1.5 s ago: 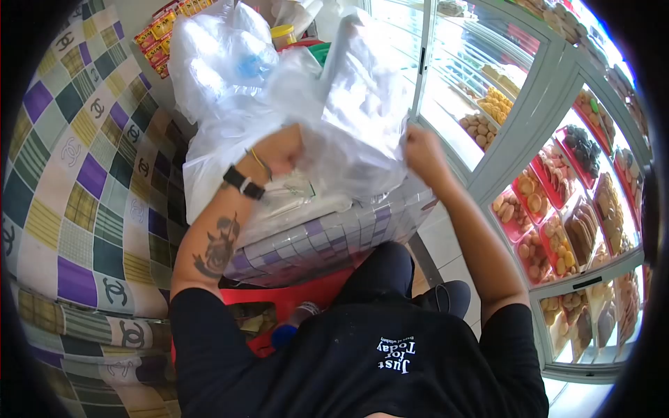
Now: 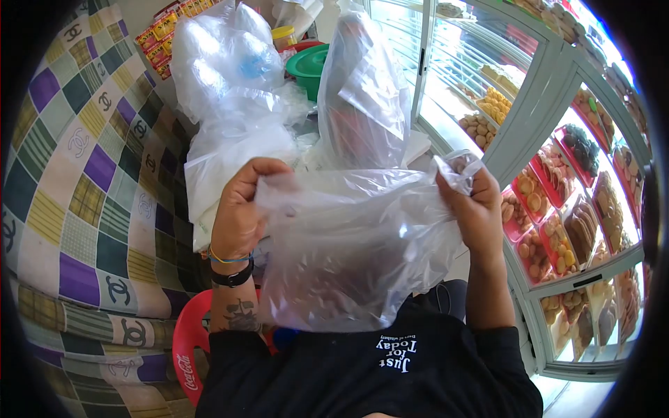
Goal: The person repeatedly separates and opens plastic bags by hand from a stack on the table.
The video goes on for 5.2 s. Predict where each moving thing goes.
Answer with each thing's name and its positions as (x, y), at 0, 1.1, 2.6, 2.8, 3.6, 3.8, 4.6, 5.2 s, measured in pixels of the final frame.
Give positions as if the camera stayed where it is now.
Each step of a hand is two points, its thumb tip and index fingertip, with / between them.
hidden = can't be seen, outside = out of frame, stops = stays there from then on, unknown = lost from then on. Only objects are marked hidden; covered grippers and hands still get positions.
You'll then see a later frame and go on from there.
clear plastic bag: (355, 242) (420, 298) (290, 237) (296, 199) (295, 69) (366, 108) (354, 116) (354, 116)
left hand: (282, 188)/(286, 172) (356, 217)/(367, 198) (329, 204)/(336, 191) (316, 199)/(321, 185) (281, 59)/(292, 45) (318, 142)/(330, 136) (264, 138)/(266, 129) (247, 169)/(249, 157)
right hand: (440, 186)/(437, 170) (387, 205)/(390, 193) (390, 194)/(394, 198) (405, 188)/(392, 187) (406, 42)/(395, 46) (385, 155)/(383, 148) (377, 196)/(405, 154) (374, 209)/(369, 200)

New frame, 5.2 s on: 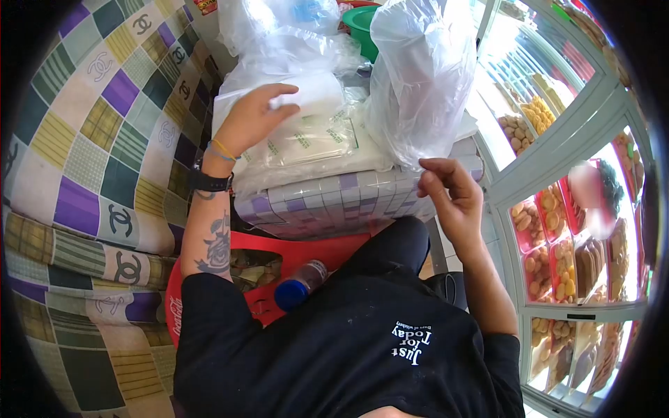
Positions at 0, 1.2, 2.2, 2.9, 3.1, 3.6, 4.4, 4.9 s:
clear plastic bag: (298, 94) (286, 91) (298, 94) (311, 92) (298, 94) (277, 96) (294, 88) (349, 115)
left hand: (291, 103)/(294, 91) (253, 88)/(251, 73) (290, 75)/(295, 72) (311, 79)/(312, 72) (283, 52)/(295, 44) (270, 45)/(281, 28) (288, 113)/(274, 73) (240, 102)/(236, 67)
right hand: (426, 175)/(422, 165) (359, 194)/(357, 184) (359, 197)/(357, 187) (314, 115)/(319, 108) (322, 120)/(325, 109) (298, 115)/(321, 82) (319, 118)/(318, 107) (437, 170)/(438, 147)

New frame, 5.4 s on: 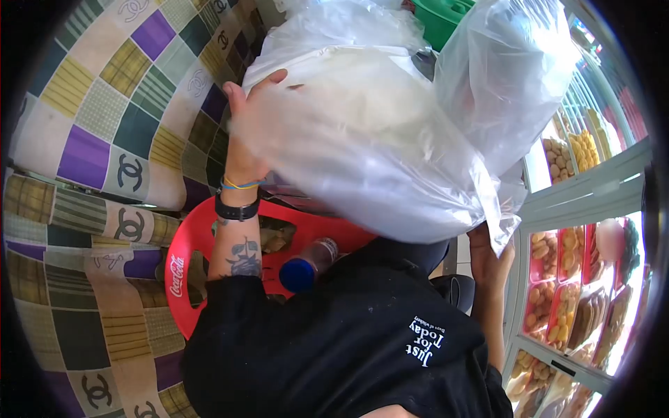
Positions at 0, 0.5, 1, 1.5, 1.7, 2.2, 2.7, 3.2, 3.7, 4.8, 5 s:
clear plastic bag: (382, 157) (364, 193) (425, 238) (454, 259) (459, 264) (467, 263) (442, 249) (440, 248) (460, 226) (452, 227) (470, 291)
left hand: (232, 88)/(287, 76) (331, 96)/(342, 63) (446, 155)/(440, 159) (470, 193)/(466, 198) (493, 206)/(490, 210) (482, 203)/(480, 201) (475, 206)/(472, 205) (467, 206)/(469, 201) (448, 183)/(454, 184) (302, 64)/(309, 21) (492, 173)/(513, 96)
right hand: (498, 224)/(494, 205) (472, 224)/(474, 210) (518, 278)/(512, 249) (471, 227)/(470, 223) (483, 228)/(481, 231) (505, 221)/(502, 225) (497, 218)/(489, 218) (483, 224)/(481, 225) (503, 224)/(497, 223) (492, 224)/(476, 213) (495, 172)/(438, 179)

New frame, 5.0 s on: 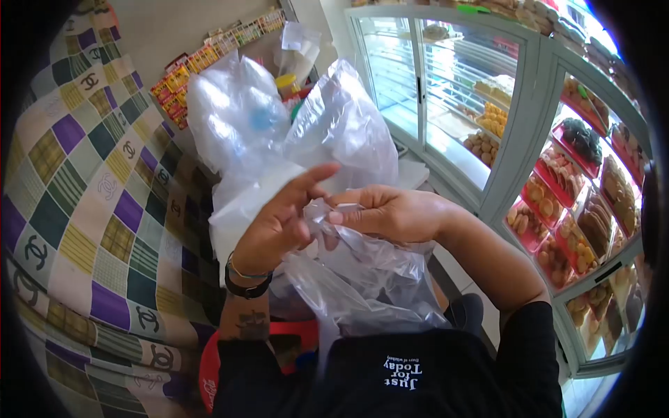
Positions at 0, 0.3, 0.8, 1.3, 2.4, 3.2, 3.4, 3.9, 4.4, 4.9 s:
clear plastic bag: (366, 277) (338, 252) (341, 171) (353, 249) (380, 282) (381, 284) (382, 291) (412, 310) (423, 313) (416, 304)
left hand: (318, 222)/(329, 178) (268, 181)/(271, 196) (290, 118)/(295, 116) (308, 161)/(305, 151) (357, 222)/(354, 179) (341, 214)/(350, 202) (347, 222)/(354, 224) (372, 245)/(377, 233) (380, 233)/(378, 230) (376, 239)/(374, 218)
right hand: (330, 219)/(318, 238) (335, 184)/(339, 205) (370, 79)/(353, 63) (415, 180)/(412, 177) (376, 215)/(391, 206) (441, 202)/(422, 203) (401, 241)/(408, 233) (409, 245)/(416, 242) (408, 255)/(419, 252) (415, 229)/(422, 228)

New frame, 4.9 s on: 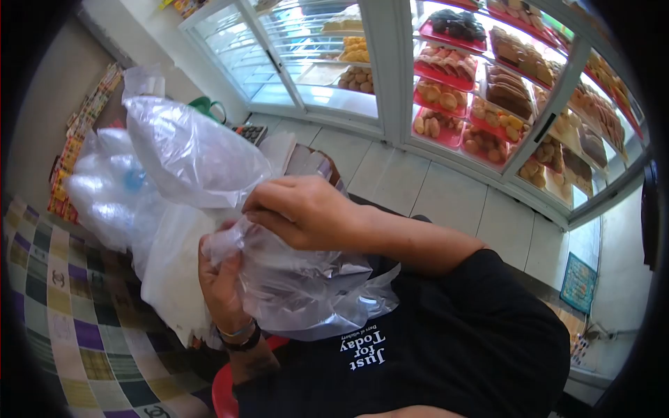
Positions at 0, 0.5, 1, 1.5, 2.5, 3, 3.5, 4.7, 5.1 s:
clear plastic bag: (308, 287) (229, 282) (214, 268) (197, 276) (132, 140) (201, 178) (182, 232) stops
clear plastic bag: hidden hidden hidden hidden hidden (171, 267) (178, 256) (93, 237) (84, 249)
left hand: (233, 247)/(225, 226) (226, 246)/(214, 234) (233, 246)/(221, 236) (196, 271)/(220, 268) (127, 161)/(133, 157) (216, 207)/(208, 201) (167, 264)/(162, 263) (46, 248)/(48, 234) (72, 289)/(72, 274)
right hand: (257, 217)/(265, 210) (255, 190)/(258, 203) (251, 212)/(260, 215) (276, 168)/(265, 180) (182, 86)/(174, 99) (260, 174)/(253, 160) (270, 183)/(266, 167) (193, 303)/(169, 277) (137, 253)/(137, 248)

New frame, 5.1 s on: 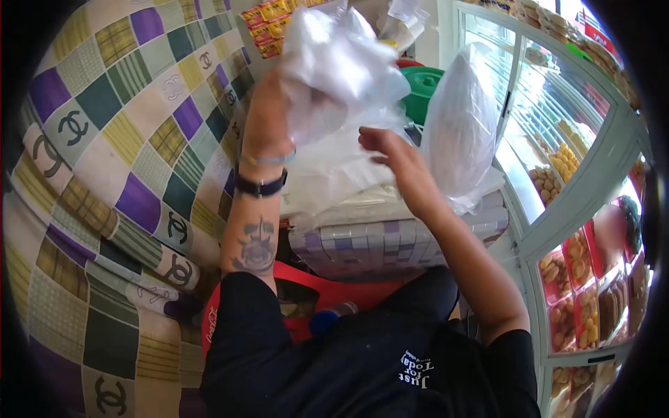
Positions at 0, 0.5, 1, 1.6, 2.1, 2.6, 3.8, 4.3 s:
clear plastic bag: (340, 73) (420, 256) (421, 244) (413, 254) (407, 269) (402, 268) (405, 272) (424, 261)
left hand: (290, 79)/(305, 71) (353, 190)/(360, 201) (403, 217)/(406, 215) (396, 222)/(390, 210) (410, 242)/(411, 212) (415, 231)/(412, 214) (418, 231)/(410, 224) (410, 217)/(406, 207)
right hand: (385, 136)/(365, 127) (445, 247)/(442, 225) (442, 280)/(431, 266) (455, 243)/(450, 236) (434, 244)/(434, 236) (424, 245)/(435, 243) (424, 247)/(432, 245) (474, 248)/(477, 236)

